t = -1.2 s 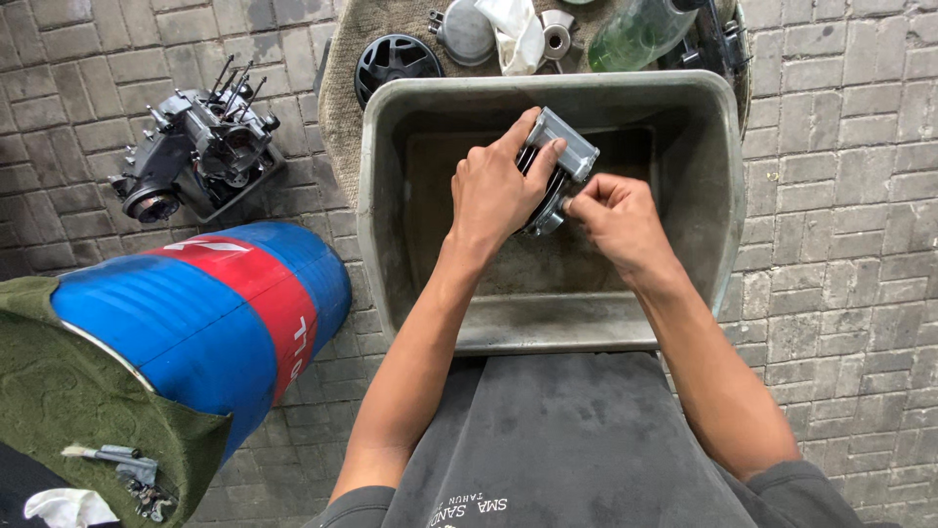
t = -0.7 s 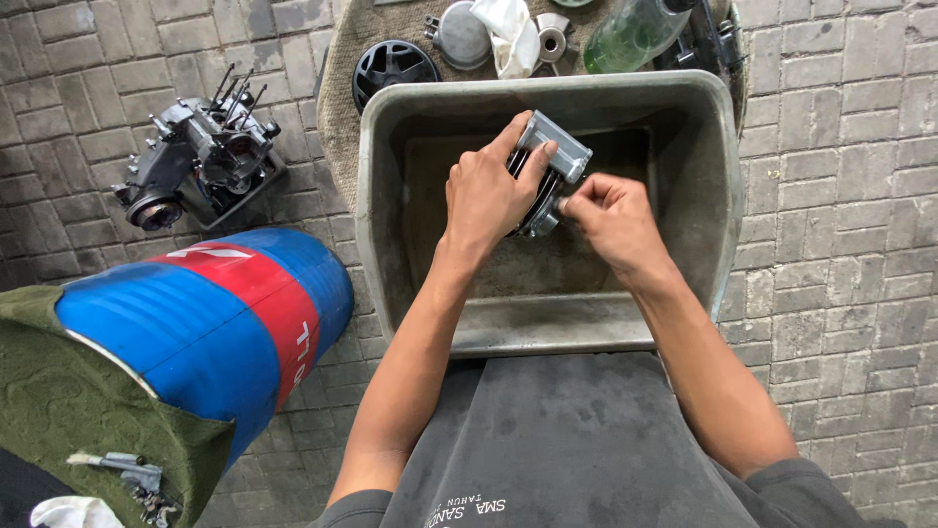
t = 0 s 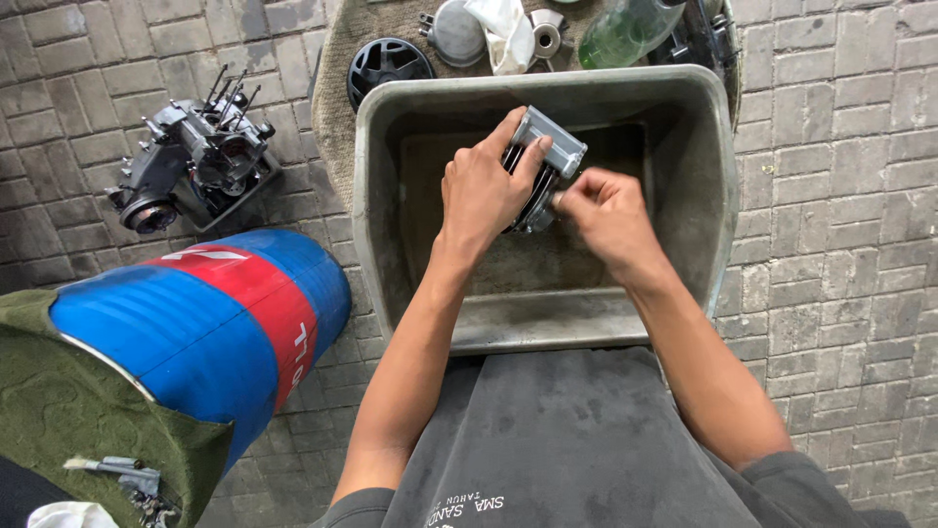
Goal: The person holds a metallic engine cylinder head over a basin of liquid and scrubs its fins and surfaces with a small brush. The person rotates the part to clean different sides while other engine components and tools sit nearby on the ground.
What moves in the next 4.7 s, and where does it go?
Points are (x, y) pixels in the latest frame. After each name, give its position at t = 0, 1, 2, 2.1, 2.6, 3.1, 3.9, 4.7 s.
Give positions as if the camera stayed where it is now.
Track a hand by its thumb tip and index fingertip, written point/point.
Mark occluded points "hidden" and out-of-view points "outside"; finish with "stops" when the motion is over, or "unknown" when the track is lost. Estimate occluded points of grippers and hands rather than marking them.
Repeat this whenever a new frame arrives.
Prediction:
small scrubbing brush: (555, 204) (560, 202) (604, 168) (606, 166) (566, 198) (562, 195) (580, 200) (564, 197)
right hand: (557, 198)/(558, 206) (562, 199)/(561, 206) (608, 164)/(601, 157) (607, 165)/(601, 157) (567, 195)/(565, 199) (563, 191)/(564, 199) (567, 180)/(569, 195) (560, 189)/(561, 203)

